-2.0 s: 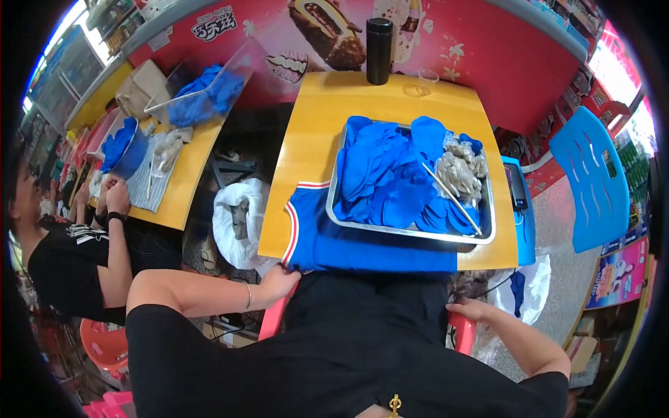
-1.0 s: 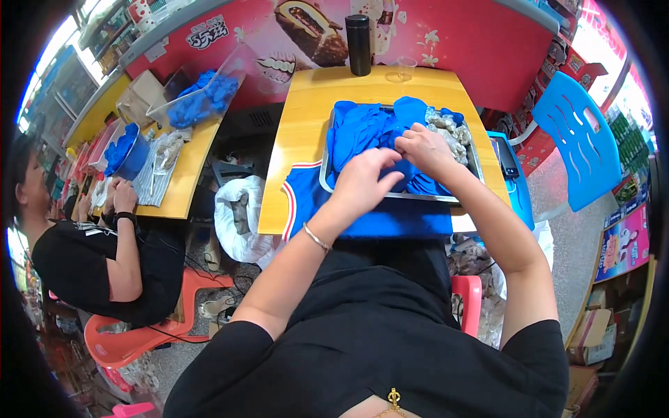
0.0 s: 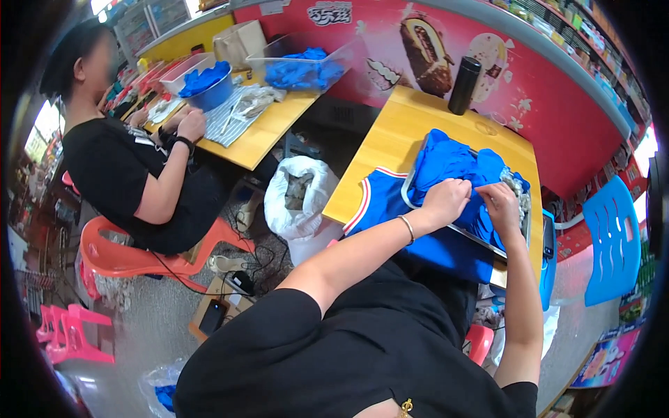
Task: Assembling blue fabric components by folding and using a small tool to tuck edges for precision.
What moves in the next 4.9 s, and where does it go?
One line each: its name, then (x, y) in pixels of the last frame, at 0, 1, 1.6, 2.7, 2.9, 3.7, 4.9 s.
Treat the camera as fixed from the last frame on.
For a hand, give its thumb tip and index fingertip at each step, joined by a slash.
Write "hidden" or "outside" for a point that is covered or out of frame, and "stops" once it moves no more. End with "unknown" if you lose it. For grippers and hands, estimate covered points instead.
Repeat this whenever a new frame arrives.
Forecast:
blue fabric piece: (473, 207) (463, 209) (472, 215) (452, 223) (455, 225) (455, 224) (467, 228)
left hand: (471, 196)/(469, 192) (470, 192)/(467, 195) (473, 200)/(472, 202) (474, 195)/(472, 191) (476, 200)/(472, 195) (478, 207)/(474, 208) (464, 191)/(465, 187)
right hand: (486, 191)/(485, 189) (501, 192)/(503, 190) (513, 193)/(510, 193) (475, 208)/(478, 200) (476, 211)/(479, 203) (483, 208)/(487, 206) (505, 202)/(506, 204)

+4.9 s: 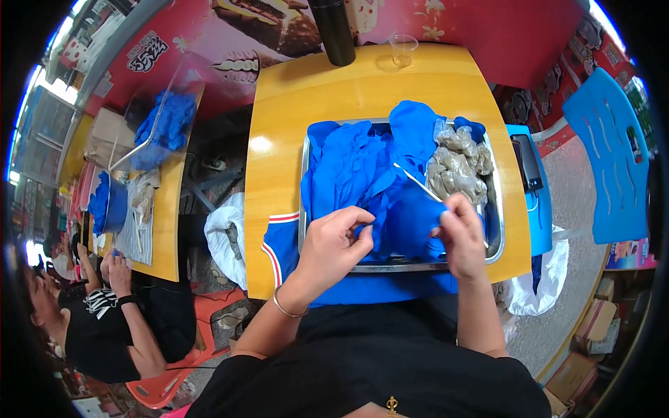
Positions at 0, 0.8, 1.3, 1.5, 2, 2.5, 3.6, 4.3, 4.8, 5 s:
blue fabric piece: (414, 222) (403, 156) (404, 118) (402, 114) (389, 111) (385, 110) (374, 105) (361, 106) (361, 103) (366, 95)
left hand: (374, 229)/(373, 222) (397, 171)/(377, 180) (378, 126)/(373, 109) (381, 135)/(379, 124) (360, 122)/(359, 117) (359, 124)/(360, 128) (374, 121)/(382, 121) (380, 136)/(382, 129) (378, 133)/(376, 130) (378, 130)/(376, 127)
right hand: (445, 211)/(448, 211) (416, 179)/(432, 164) (414, 141)/(433, 133) (410, 135)/(430, 124) (401, 121)/(419, 113) (398, 121)/(407, 92) (391, 124)/(398, 109) (396, 122)/(387, 112) (392, 127)/(386, 105) (397, 126)/(392, 106)

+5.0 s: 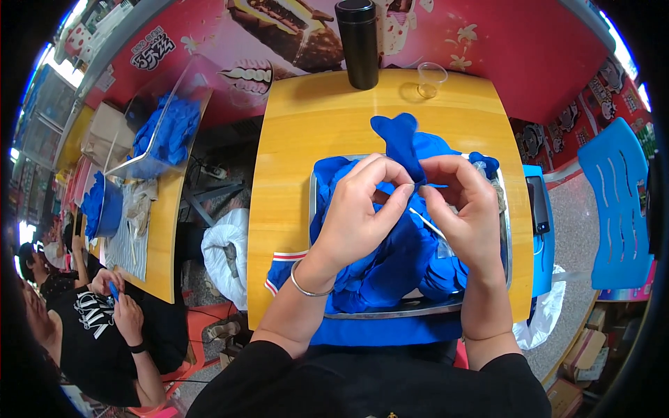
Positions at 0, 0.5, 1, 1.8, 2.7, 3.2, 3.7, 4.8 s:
blue fabric piece: (401, 146) (413, 154) (408, 147) (414, 145) (421, 183) (417, 180) (408, 181) (420, 181)
left hand: (410, 188)/(409, 184) (419, 195)/(416, 188) (420, 196)/(420, 192) (416, 187)/(415, 184) (411, 184)/(400, 174) (416, 199)/(407, 183) (416, 206)/(407, 187) (421, 200)/(420, 180)
right hand: (431, 187)/(429, 164) (428, 187)/(432, 167) (431, 189)/(432, 166) (429, 188)/(430, 167) (424, 199)/(425, 190) (405, 216)/(423, 197) (399, 229)/(424, 193) (430, 201)/(440, 193)

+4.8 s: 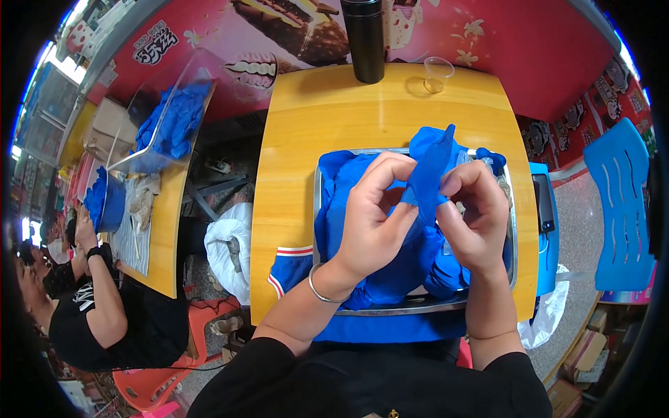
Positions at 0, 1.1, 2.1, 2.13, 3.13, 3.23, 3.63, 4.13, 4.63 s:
blue fabric piece: (429, 176) (411, 165) (414, 167) (417, 168) (423, 173) (428, 173) (421, 166) stops
left hand: (429, 196)/(428, 174) (422, 183)/(422, 167) (408, 188)/(407, 148) (409, 188)/(407, 145) (418, 182)/(410, 168) (423, 185)/(415, 164) (423, 182)/(411, 157) (409, 171)/(427, 160) (415, 173)/(430, 155)
right hand: (438, 197)/(448, 188) (436, 183)/(438, 175) (438, 180)/(445, 173) (438, 180)/(444, 174) (442, 183)/(451, 172) (444, 181)/(452, 170) (441, 179)/(445, 168) (439, 176)/(442, 169) (442, 173)/(448, 166)

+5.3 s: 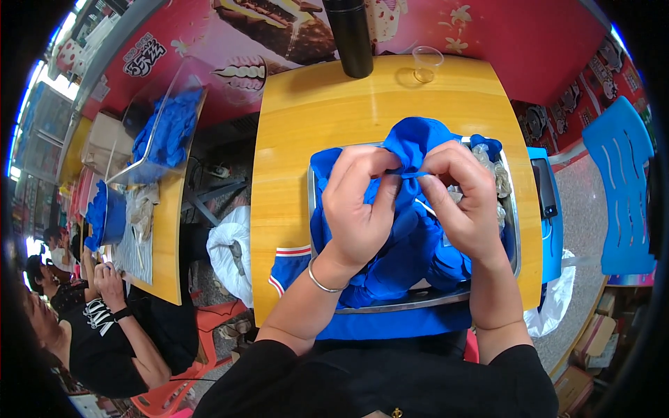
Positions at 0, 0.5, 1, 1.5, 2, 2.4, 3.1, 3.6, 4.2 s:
blue fabric piece: (409, 162) (419, 168) (419, 183) (416, 249) (411, 324) (409, 334) (428, 300) (436, 300) (430, 310)
left hand: (400, 170)/(395, 162) (415, 181)/(412, 176) (411, 179)/(412, 168) (411, 246)/(416, 236) (403, 311)/(416, 293) (402, 338)/(407, 311) (424, 300)/(419, 293) (434, 305)/(428, 302) (428, 291)/(422, 295)
right hand: (423, 177)/(427, 175) (439, 161)/(446, 155) (435, 173)/(445, 171) (437, 222)/(451, 222) (432, 310)/(442, 310) (427, 327)/(428, 324) (444, 302)/(449, 287) (447, 298)/(450, 289) (440, 315)/(443, 305)

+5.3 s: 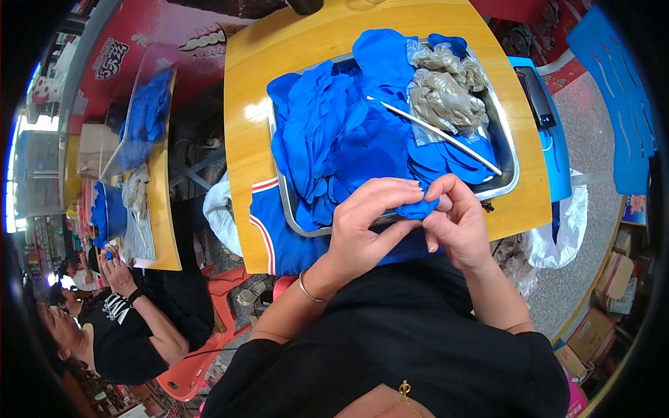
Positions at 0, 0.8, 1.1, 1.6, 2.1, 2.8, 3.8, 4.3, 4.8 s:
blue fabric piece: (417, 207) (429, 207) (425, 205) (416, 206) (416, 221) (413, 218) (422, 209) stops
left hand: (417, 217)/(421, 193) (420, 217)/(418, 209) (415, 214)/(403, 209) (407, 213)/(399, 211) (406, 217)/(408, 194) (406, 203)/(408, 198) (414, 222)/(402, 208) (405, 226)/(409, 205) (412, 226)/(413, 201)
right hand: (429, 208)/(432, 192) (455, 200)/(445, 189) (450, 196)/(447, 184) (443, 198)/(428, 182) (430, 216)/(421, 198) (420, 231)/(412, 204) (428, 213)/(427, 202) (430, 215)/(424, 197) (435, 210)/(426, 195)

